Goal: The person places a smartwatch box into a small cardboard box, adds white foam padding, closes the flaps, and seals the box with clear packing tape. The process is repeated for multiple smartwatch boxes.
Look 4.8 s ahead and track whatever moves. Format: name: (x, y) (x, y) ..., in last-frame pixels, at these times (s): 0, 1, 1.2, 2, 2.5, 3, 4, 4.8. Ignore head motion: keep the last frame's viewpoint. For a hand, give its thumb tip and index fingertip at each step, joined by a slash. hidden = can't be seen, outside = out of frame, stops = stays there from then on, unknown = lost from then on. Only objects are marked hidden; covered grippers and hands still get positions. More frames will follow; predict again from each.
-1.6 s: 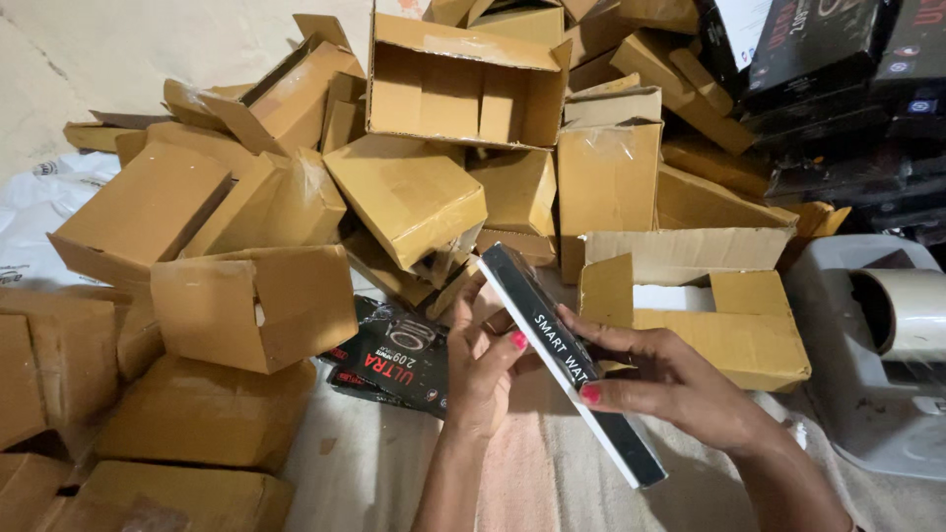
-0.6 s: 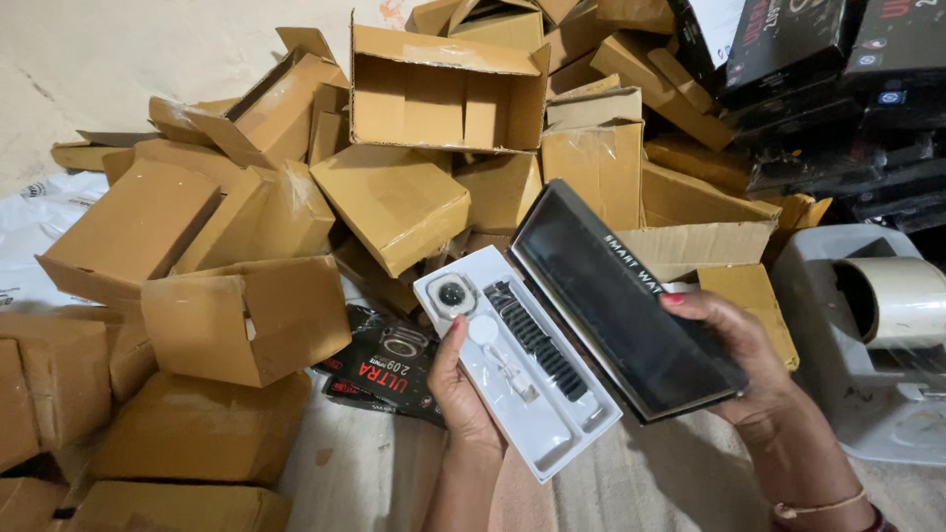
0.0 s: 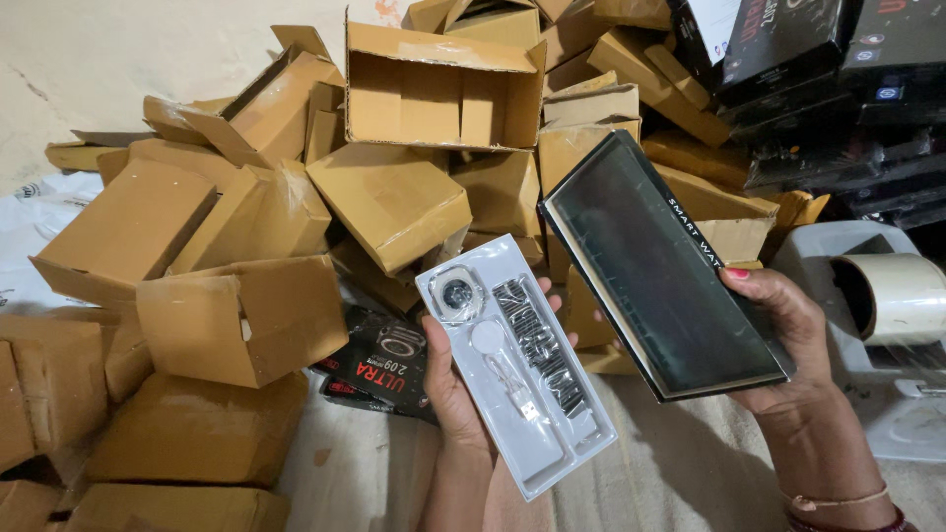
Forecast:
black smartwatch box (printed lid): (662, 269) (505, 340) (506, 341) (568, 336) (928, 159) (869, 180) (664, 263) (691, 224)
white tray with smartwatch: (516, 365) (476, 373) (487, 378) hidden hidden hidden hidden hidden
small brown cardboard box: (717, 259) (717, 259) (717, 259) (717, 259) (679, 307) (628, 402) (619, 407) (610, 385)
left hand: (418, 321)/(504, 267) (413, 323)/(472, 280) (422, 326)/(477, 284) (473, 339)/(510, 293) (724, 364)/(681, 294) (663, 467)/(610, 405) (639, 472)/(637, 392) (648, 463)/(632, 436)
right hand: (740, 275)/(701, 273) (524, 418)/(522, 302) (522, 417)/(513, 309) (607, 320)/(593, 292) outside (891, 216)/(909, 184) (676, 289)/(682, 235) (706, 255)/(712, 200)

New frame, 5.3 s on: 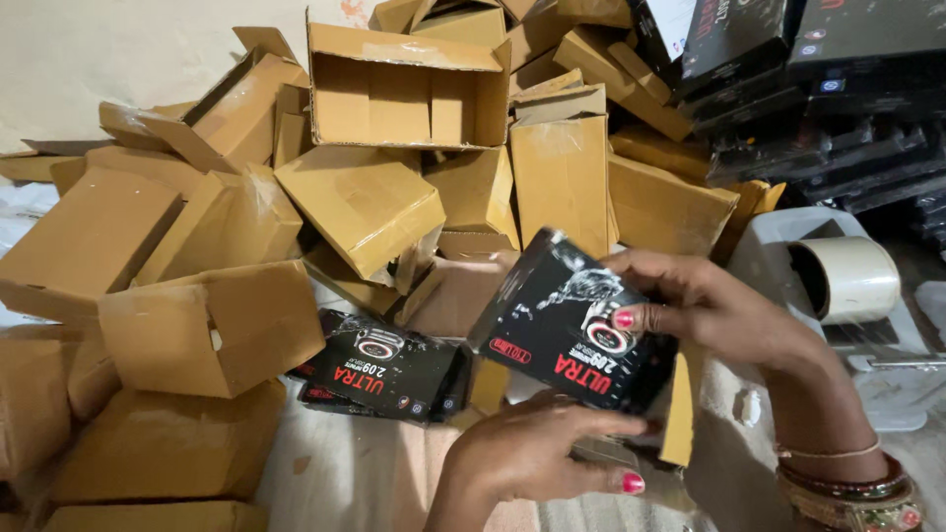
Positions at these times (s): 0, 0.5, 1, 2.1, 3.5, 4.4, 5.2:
black smartwatch box (printed lid): (576, 325) (576, 358) (563, 368) (583, 371) stops
small brown cardboard box: (584, 406) (593, 374) (593, 370) (604, 359) (591, 359) (591, 356) (589, 365)
left hand: (631, 489)/(629, 426) (508, 396)/(485, 364) (488, 348)/(487, 351) (538, 383)/(517, 349) (508, 349)/(490, 343) (612, 427)/(602, 321) (620, 439)/(576, 304)
right hand: (626, 320)/(590, 278) (595, 344)/(574, 301) (602, 357)/(578, 332) (647, 317)/(662, 322) (625, 349)/(623, 311) (625, 338)/(615, 322) (637, 431)/(606, 332)

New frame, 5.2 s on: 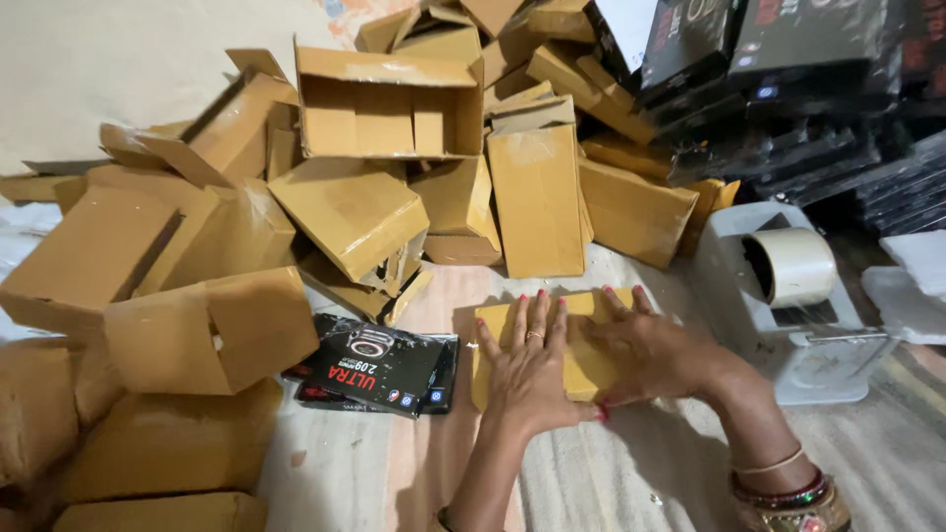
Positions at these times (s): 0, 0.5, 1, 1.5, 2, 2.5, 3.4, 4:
small brown cardboard box: (565, 352) (561, 343) (581, 350) (567, 348) (566, 373) (571, 352) (559, 348) (571, 355)
left hand: (597, 421)/(554, 298) (575, 402)/(577, 314) (541, 356)/(487, 312) (478, 344)/(466, 330) (515, 396)/(523, 397) (555, 404)/(552, 307) (502, 383)/(466, 310) (543, 376)/(512, 317)
right hand: (610, 411)/(582, 322) (594, 398)/(592, 322) (666, 321)/(650, 293) (646, 323)/(650, 290) (646, 367)/(643, 366) (612, 391)/(578, 334) (652, 323)/(658, 303) outside

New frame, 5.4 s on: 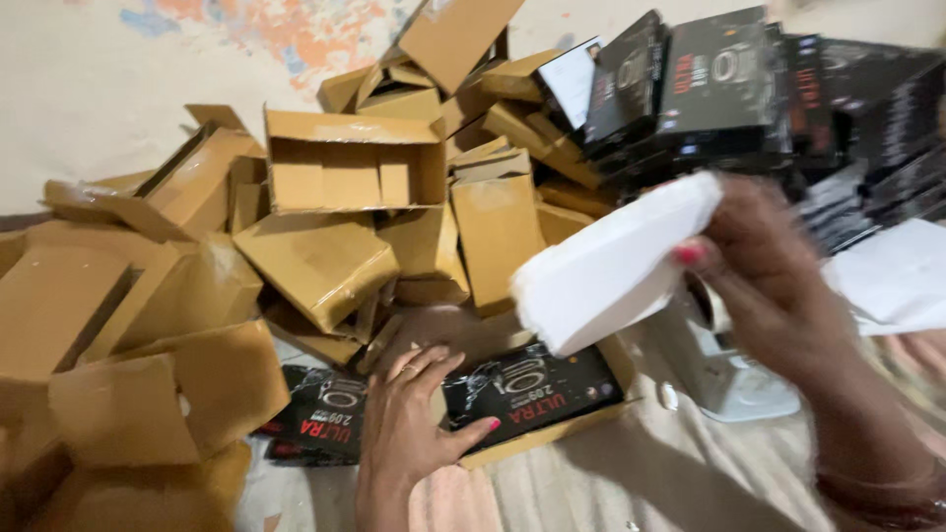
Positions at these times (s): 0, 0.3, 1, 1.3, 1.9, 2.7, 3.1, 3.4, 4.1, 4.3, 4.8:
small brown cardboard box: (525, 396) (515, 400) (516, 384) (516, 388) (532, 387) (534, 372) (534, 385) (540, 380) (524, 385) stops
white foam sheet: (618, 263) (509, 358) (497, 379) (495, 382) (514, 371) (505, 354) stops
left hand: (492, 422)/(457, 358) (477, 432)/(421, 345) (466, 435)/(442, 376) (465, 434)/(450, 388) (431, 386)/(422, 398) (472, 387)/(460, 409) (492, 415)/(468, 363) (527, 440)/(502, 363) (506, 420)/(492, 368) (486, 447)/(480, 390) (477, 418)/(445, 348)
right hand: (687, 257)/(675, 206) (504, 344)/(457, 308) (540, 398)/(510, 361) (550, 420)/(515, 382) (497, 440)/(450, 403) (506, 439)/(457, 340) (561, 362)/(556, 333) (612, 355)/(614, 354) (560, 389)/(556, 336) (563, 353)/(567, 339) (579, 374)/(567, 287)

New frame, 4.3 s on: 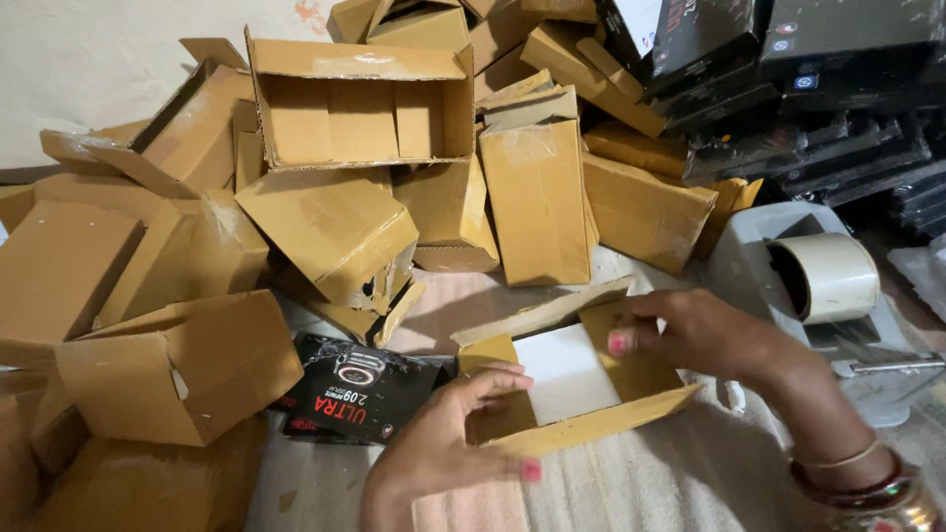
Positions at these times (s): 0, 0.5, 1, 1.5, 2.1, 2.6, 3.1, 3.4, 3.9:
strip of clear tape: hidden hidden hidden hidden hidden hidden hidden (907, 354) (917, 406)
left hand: (527, 446)/(521, 378) (517, 409)/(482, 328) (518, 406)/(507, 362) (590, 437)/(564, 357) (628, 451)/(571, 312) (639, 446)/(594, 305) (644, 440)/(593, 302) (645, 438)/(592, 303) (641, 439)/(573, 299)
right hand: (622, 339)/(625, 320) (640, 363)/(629, 258) (626, 379)/(591, 305) (622, 430)/(603, 312) (645, 441)/(608, 330) (644, 438)/(619, 335) (907, 336)/(931, 349) (908, 342)/(900, 358) (933, 432)/(929, 426)

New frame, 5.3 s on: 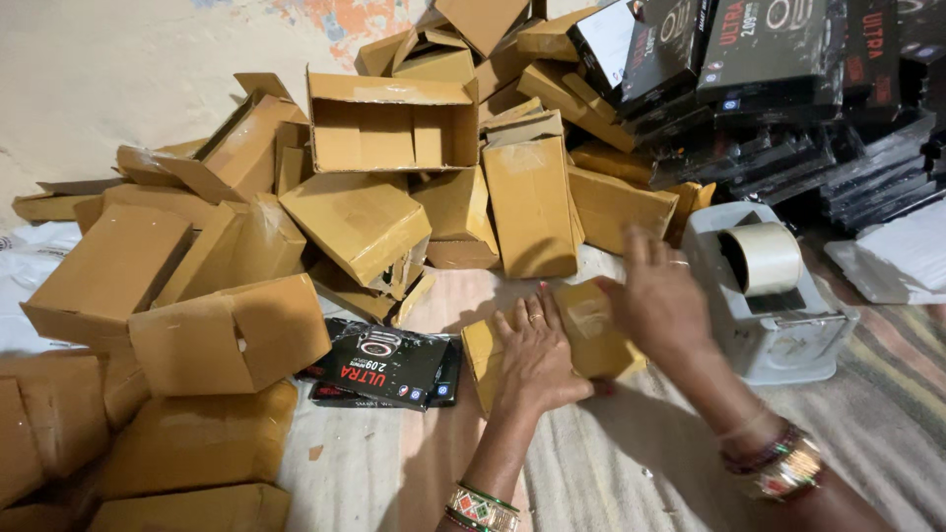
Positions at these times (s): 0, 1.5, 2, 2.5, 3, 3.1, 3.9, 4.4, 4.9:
small brown cardboard box: (554, 340) (559, 340) (557, 333) (556, 326) (554, 323) (543, 324) (551, 325) (554, 323) (560, 338)
strip of clear tape: hidden hidden (782, 305) (795, 336) (656, 324) (569, 321) (540, 315) (542, 316) (556, 332)
left hand: (600, 392)/(544, 288) (583, 403)/(514, 294) (595, 389)/(505, 306) (594, 384)/(502, 302) (584, 384)/(500, 303) (584, 382)/(500, 304) (573, 383)/(490, 307) (564, 377)/(487, 305) (581, 405)/(504, 303)
right hand: (589, 280)/(630, 217) (678, 323)/(667, 294) (799, 297)/(802, 301) (836, 370)/(829, 371) (670, 339)/(665, 332) (594, 328)/(594, 317) (507, 292)/(525, 224) (498, 291)/(509, 250) (590, 278)/(599, 279)

